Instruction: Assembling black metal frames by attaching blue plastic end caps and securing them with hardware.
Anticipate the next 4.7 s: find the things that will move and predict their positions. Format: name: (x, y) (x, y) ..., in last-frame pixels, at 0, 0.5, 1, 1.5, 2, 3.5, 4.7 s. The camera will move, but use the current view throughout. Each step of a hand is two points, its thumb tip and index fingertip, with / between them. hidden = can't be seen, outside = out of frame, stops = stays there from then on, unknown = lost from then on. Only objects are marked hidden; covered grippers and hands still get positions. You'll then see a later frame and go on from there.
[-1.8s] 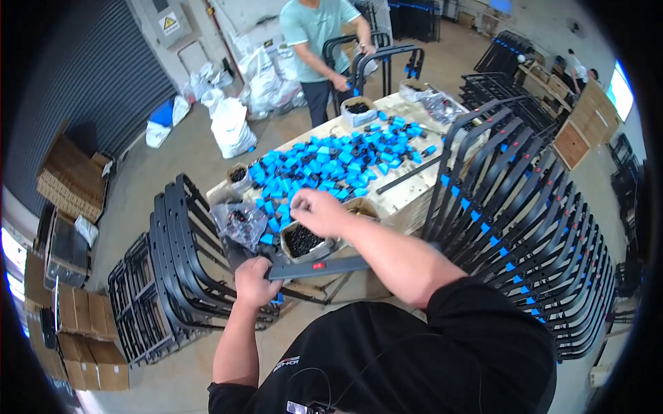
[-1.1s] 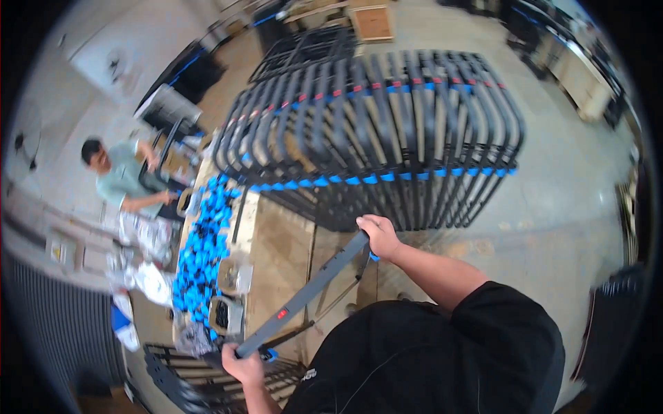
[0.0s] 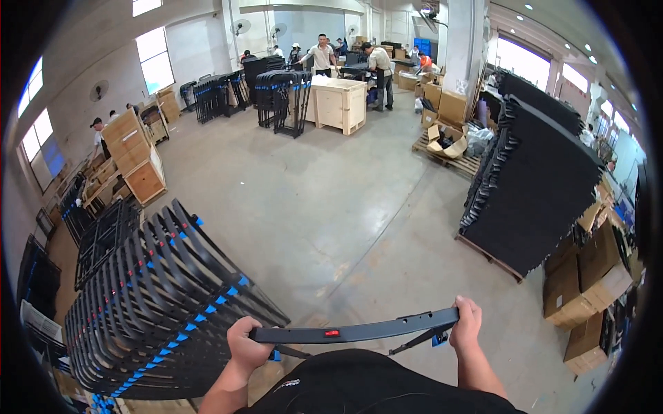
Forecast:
black metal frame with red switch and blue caps: (357, 332) (316, 223) (220, 173) (220, 197) (217, 251) (109, 316) (109, 316)
left hand: (277, 330)/(261, 333) (259, 247)/(248, 246) (220, 230)/(212, 234) (231, 231)/(227, 233) (236, 246)/(238, 248) (320, 362)/(325, 364) outside
right hand: (460, 298)/(457, 313) (412, 185)/(411, 197) (289, 118)/(293, 127) (200, 158)/(206, 161) (185, 198)/(191, 202) (287, 261)/(286, 260) outside

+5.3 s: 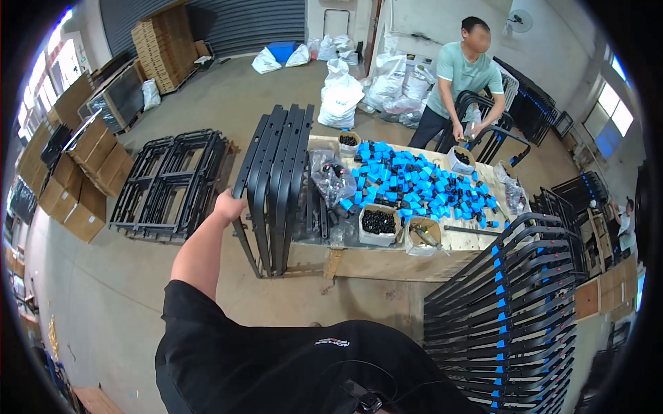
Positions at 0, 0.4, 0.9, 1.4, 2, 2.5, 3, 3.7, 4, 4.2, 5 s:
black metal frame with empty rectangular slot: (252, 153) (194, 172) (250, 249) (320, 275) (292, 311) (345, 315) (398, 264) (393, 220) (404, 222) (410, 221) (413, 219)
left hand: (243, 203)/(238, 194) (193, 221)/(192, 223) (332, 295)/(319, 295) (294, 306)/(281, 302) (197, 287)/(204, 293) (218, 295)/(228, 312) (300, 243)/(308, 251) (322, 198)/(326, 209) (331, 200)/(334, 212) (339, 198)/(338, 202) (373, 199)/(362, 202)
right hand: (431, 364)/(433, 365) (431, 344)/(431, 348) (384, 300)/(382, 290) (383, 324)/(380, 314) (384, 333)/(376, 325) (444, 308)/(448, 301) (478, 260)/(484, 256) (460, 221)/(462, 214) (463, 223)/(467, 216) (472, 228)/(483, 220) (380, 230)/(379, 230)

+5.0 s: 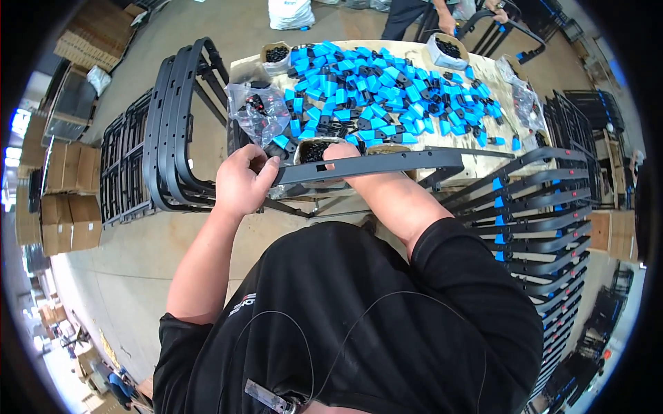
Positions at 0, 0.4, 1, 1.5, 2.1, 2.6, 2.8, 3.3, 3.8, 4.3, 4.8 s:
handful of small black bolts: hidden hidden hidden (409, 209) (403, 205) (398, 201) (396, 199) (362, 193) (403, 197) (429, 226) (452, 266)
left hand: (276, 161)/(264, 166) (272, 160)/(261, 165) (268, 160)/(259, 162) (315, 194)/(313, 193) (332, 155)/(325, 154) (333, 167)/(324, 166) (358, 173)/(348, 172) (357, 198)/(357, 187) (341, 231)/(345, 211) (361, 106)/(347, 86) (351, 91)/(351, 76)
right hand: (332, 166)/(332, 164) (329, 167)/(327, 164) (339, 150)/(336, 151) (404, 192)/(407, 206) (431, 229)/(431, 239) (416, 205)/(418, 214) (392, 185)/(391, 194) (364, 171)/(354, 187) (400, 183)/(400, 196) (429, 214)/(426, 222) (454, 254)/(452, 258)

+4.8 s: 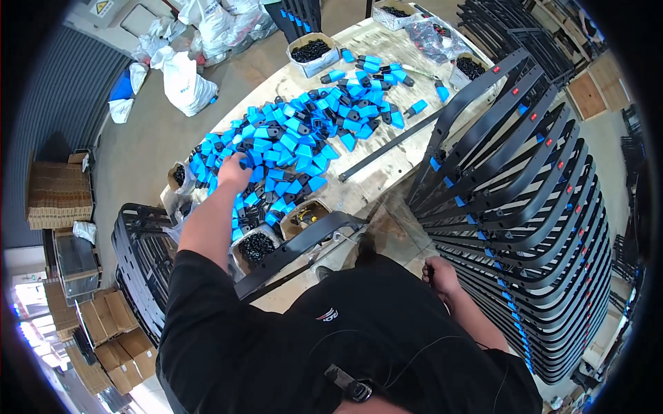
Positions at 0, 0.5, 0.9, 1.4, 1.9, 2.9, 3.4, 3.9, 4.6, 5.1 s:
blue and black plastic end cap: hidden hidden hidden hidden (253, 347) (267, 279) (299, 325) (300, 308) (322, 245) (347, 255)
blue and black plastic end cap: hidden hidden hidden hidden (259, 355) (260, 260) stops
handful of small black bolts: (430, 273) hidden hidden hidden hidden hidden hidden hidden hidden (387, 234)
left hand: (246, 173)/(238, 158) (226, 169)/(219, 168) (242, 166)/(232, 158) (222, 196)/(212, 189) (254, 363)/(234, 357) (261, 279)/(258, 269) (290, 327)/(288, 309) (298, 303)/(303, 296) (326, 259)/(322, 243) (356, 255)/(351, 248)
right hand: (427, 260)/(427, 266) (409, 246)/(410, 254) (427, 265)/(428, 268) (410, 247)/(412, 255) (385, 229)/(390, 235) (380, 277)/(380, 286) (295, 302)/(300, 314) (295, 289)/(300, 305) (404, 239)/(411, 249) (381, 222)/(376, 232)

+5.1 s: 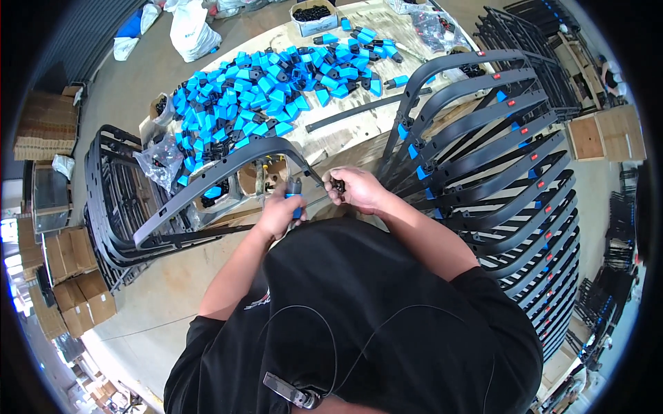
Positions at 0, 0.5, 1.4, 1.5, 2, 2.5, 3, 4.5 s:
blue and black plastic end cap: (294, 199) (320, 198) (322, 192) (322, 190) (316, 180) hidden hidden hidden
handful of small black bolts: (338, 185) hidden hidden hidden (330, 176) (318, 194) (322, 191) hidden
left hand: (303, 200)/(300, 194) (322, 190)/(322, 190) (321, 187)/(318, 191) (321, 187)/(318, 191) (315, 189)/(311, 188) (316, 199)/(314, 185) (311, 201)/(310, 188) (296, 172)/(301, 184)
right hand: (334, 172)/(327, 181) (322, 164)/(325, 179) (320, 160)/(329, 172) (319, 159)/(329, 171) (326, 157)/(322, 178) (322, 155)/(297, 184) (321, 159)/(299, 181) (316, 178)/(324, 176)

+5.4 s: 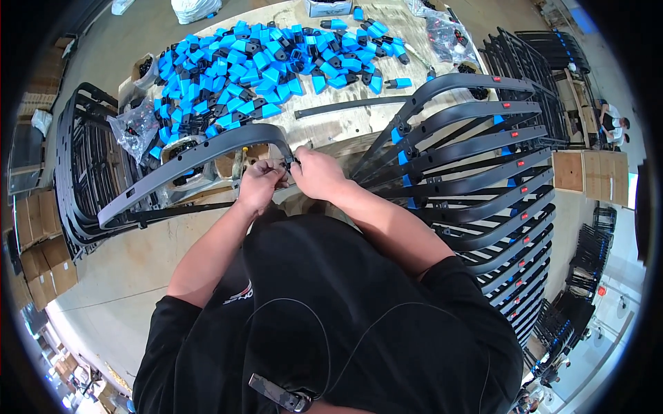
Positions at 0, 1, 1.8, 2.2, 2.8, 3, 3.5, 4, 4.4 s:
blue and black plastic end cap: hidden hidden (186, 173) (186, 173) (188, 171) (175, 181) (157, 251) (146, 254) (158, 246)
left hand: (281, 166)/(284, 169) (276, 160)/(280, 166) (280, 160)/(282, 172) (279, 165)/(282, 173) (185, 173)/(181, 160) (184, 177)/(179, 164) (156, 257)/(147, 240) (160, 258)/(157, 248) (146, 246)/(151, 241)
right hand: (294, 166)/(303, 162) (294, 165)/(302, 161) (294, 166)/(302, 162) (292, 166)/(299, 162) (300, 202)/(302, 205) (261, 215)/(263, 219) (172, 222)/(157, 230) (161, 230)/(150, 237) (166, 231)/(169, 235)

